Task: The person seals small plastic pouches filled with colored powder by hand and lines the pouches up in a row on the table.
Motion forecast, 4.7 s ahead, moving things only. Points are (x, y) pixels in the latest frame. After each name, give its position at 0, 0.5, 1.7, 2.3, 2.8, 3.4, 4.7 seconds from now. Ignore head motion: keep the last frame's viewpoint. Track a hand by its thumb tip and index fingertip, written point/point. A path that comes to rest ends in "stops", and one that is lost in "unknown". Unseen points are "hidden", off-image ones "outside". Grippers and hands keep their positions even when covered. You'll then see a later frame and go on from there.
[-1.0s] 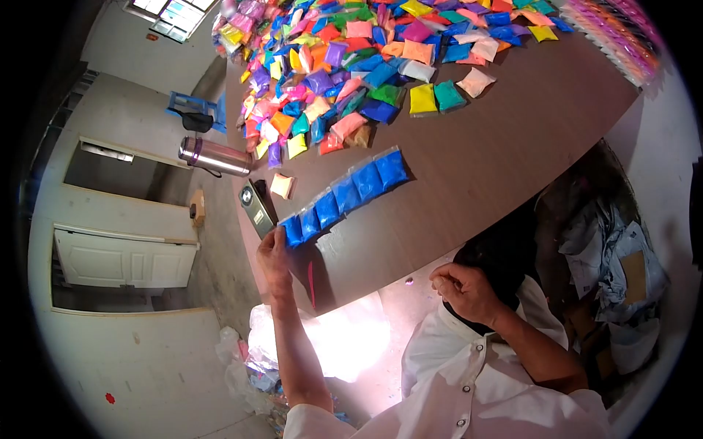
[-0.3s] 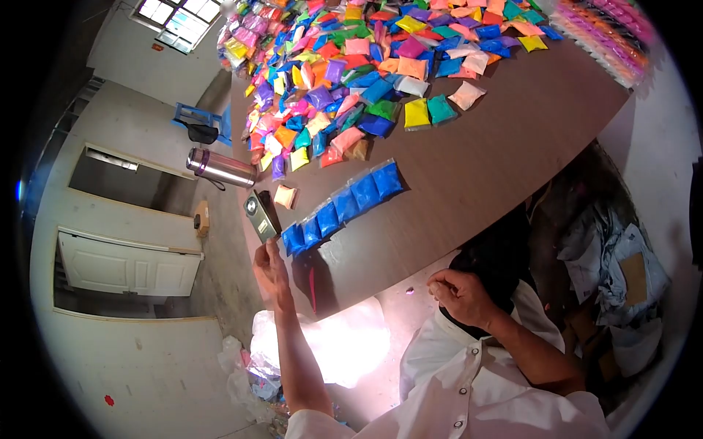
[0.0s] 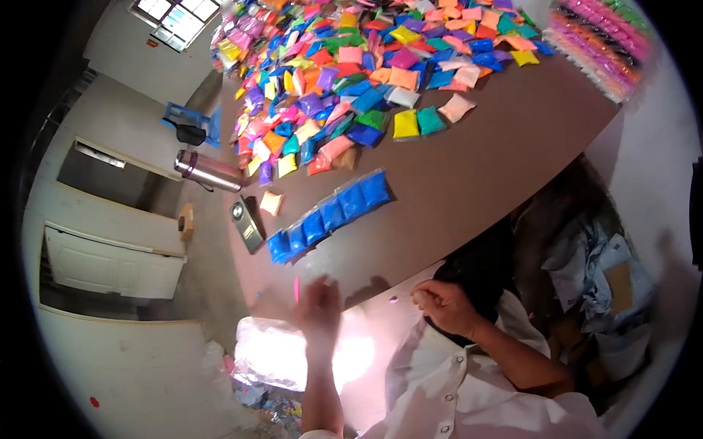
small blue powder pouch: (485, 60) (485, 60) (478, 53) (420, 218) (401, 291) (399, 287) (422, 285)
left hand: (329, 283)/(324, 280) (362, 275)/(364, 264) (369, 267)/(363, 262) (377, 273)/(369, 262) (385, 287)/(388, 287) (391, 283)/(382, 299) (427, 296)/(425, 291)
right hand: (417, 296)/(414, 297) (425, 301)/(421, 292) (489, 59)/(486, 48) (437, 221)/(435, 228) (406, 287)/(404, 281) (408, 280)/(406, 272) (435, 283)/(427, 281)

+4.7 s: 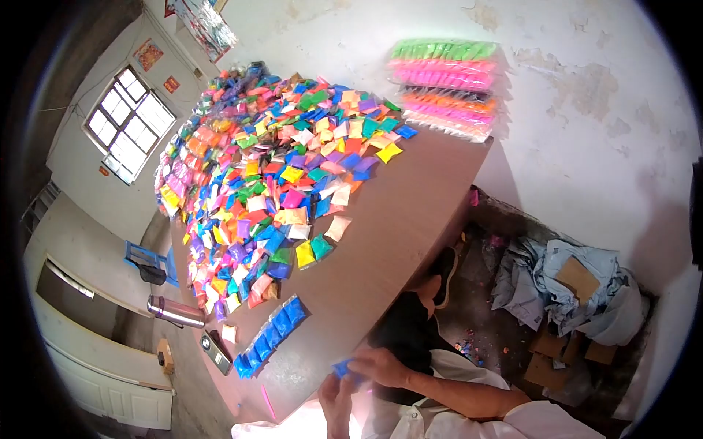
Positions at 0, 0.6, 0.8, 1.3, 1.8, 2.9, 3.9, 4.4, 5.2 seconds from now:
small blue powder pouch: (344, 369) (343, 371) (342, 373) (343, 374) (347, 376) (352, 381) (350, 378) stops

